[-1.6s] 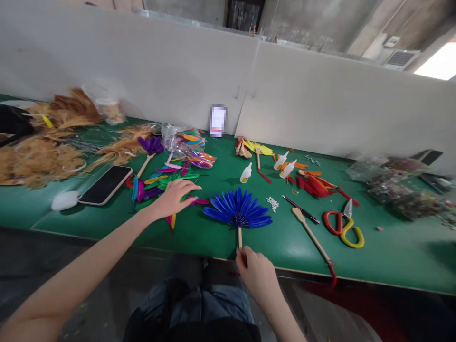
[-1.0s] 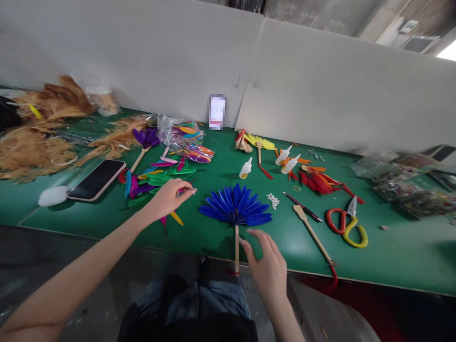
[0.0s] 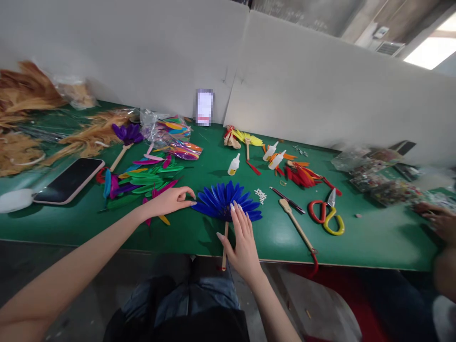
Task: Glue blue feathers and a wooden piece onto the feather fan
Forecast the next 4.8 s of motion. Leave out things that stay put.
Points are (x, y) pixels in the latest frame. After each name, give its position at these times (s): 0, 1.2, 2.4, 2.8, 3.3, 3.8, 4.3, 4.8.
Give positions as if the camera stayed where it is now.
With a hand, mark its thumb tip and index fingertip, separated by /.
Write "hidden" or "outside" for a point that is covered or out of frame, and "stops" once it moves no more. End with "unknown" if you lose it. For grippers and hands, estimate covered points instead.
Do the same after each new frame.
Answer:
left hand: (195, 203)/(193, 200) (197, 204)/(194, 202) (201, 197)/(194, 198) (200, 193)/(194, 195) (204, 200)/(206, 198) (186, 210)/(193, 199) (195, 229)/(184, 180) (205, 219)/(193, 178)
right hand: (222, 234)/(232, 208) (224, 236)/(226, 215) (224, 236)/(226, 215) (224, 236)/(226, 215) (224, 236)/(226, 214) (237, 221)/(235, 198) (238, 199)/(191, 180) (229, 201)/(187, 181)

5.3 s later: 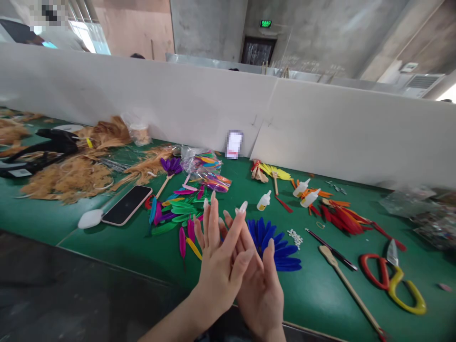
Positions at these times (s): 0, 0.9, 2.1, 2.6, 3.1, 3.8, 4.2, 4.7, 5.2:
left hand: (244, 247)/(241, 212) (225, 239)/(226, 209) (231, 224)/(233, 232) (237, 238)/(241, 235) (247, 237)/(253, 243) (239, 221)/(241, 227) (229, 220)/(237, 221) (240, 241)/(251, 234) (243, 242)/(257, 240)
right hand: (268, 246)/(234, 218) (278, 249)/(236, 222) (297, 267)/(244, 237) (299, 253)/(258, 230) (294, 260)/(249, 234) (294, 259)/(246, 236) (255, 284)/(248, 242) (246, 280)/(249, 247) (257, 272)/(255, 249)

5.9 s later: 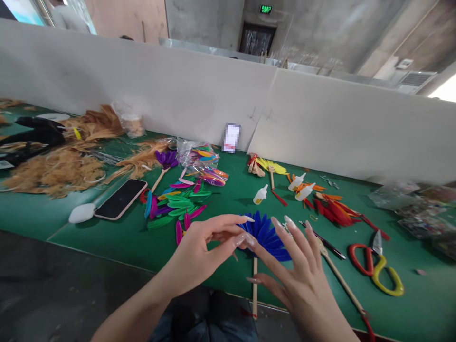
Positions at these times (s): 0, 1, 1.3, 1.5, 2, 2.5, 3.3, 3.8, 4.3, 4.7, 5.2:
left hand: (240, 238)/(252, 221) (246, 250)/(265, 231) (247, 250)/(266, 231) (246, 247)/(265, 233) (247, 244)/(260, 223) (250, 240)/(260, 219) (249, 242)/(266, 223) (248, 243)/(261, 226) (245, 233)/(255, 219) (251, 245)/(259, 222) (247, 242)/(260, 228)
right hand: (250, 269)/(247, 241) (263, 284)/(255, 253) (264, 283)/(255, 253) (263, 283)/(255, 253) (260, 278)/(254, 248) (262, 277)/(255, 248) (265, 280)/(260, 249) (266, 283)/(261, 253) (268, 284)/(263, 255) (266, 279)/(259, 251) (264, 279)/(257, 251)

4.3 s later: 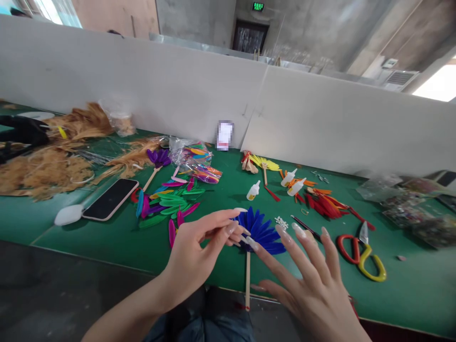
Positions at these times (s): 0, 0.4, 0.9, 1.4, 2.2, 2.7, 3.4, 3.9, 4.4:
left hand: (233, 228)/(244, 213) (239, 239)/(247, 217) (236, 236)/(248, 222) (234, 233)/(246, 227) (236, 241)/(250, 226) (234, 243)/(258, 236) (231, 253)/(256, 236) (233, 256)/(260, 256) (237, 254)/(266, 259)
right hand: (257, 276)/(251, 248) (255, 272)/(248, 244) (254, 272)/(246, 245) (254, 273)/(247, 246) (254, 276)/(248, 248) (257, 285)/(249, 256) (259, 287)/(250, 261) (261, 288)/(249, 262) (266, 292)/(255, 264)

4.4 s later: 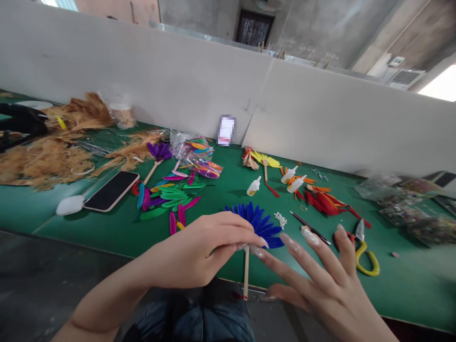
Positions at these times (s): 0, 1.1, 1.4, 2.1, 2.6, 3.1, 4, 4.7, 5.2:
left hand: (239, 245)/(267, 249) (247, 238)/(263, 253) (247, 228)/(261, 233) (244, 246)/(266, 246) (241, 243)/(264, 249) (238, 235)/(256, 228) (255, 239)/(254, 207) (201, 211)/(244, 204) (192, 219)/(240, 203)
right hand: (265, 281)/(256, 255) (264, 310)/(256, 263) (262, 308)/(257, 261) (264, 310)/(257, 264) (264, 329)/(251, 266) (263, 297)/(255, 258) (257, 238)/(254, 244) (251, 229)/(245, 236) (302, 248)/(289, 255)

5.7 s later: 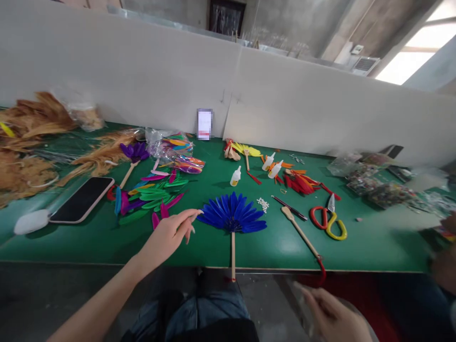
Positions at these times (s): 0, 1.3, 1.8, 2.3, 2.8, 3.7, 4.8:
left hand: (194, 219)/(202, 211) (227, 193)/(227, 188) (249, 196)/(254, 189) (250, 199)/(254, 193) (253, 200)/(255, 195) (257, 203)/(259, 198) (219, 185)/(235, 184)

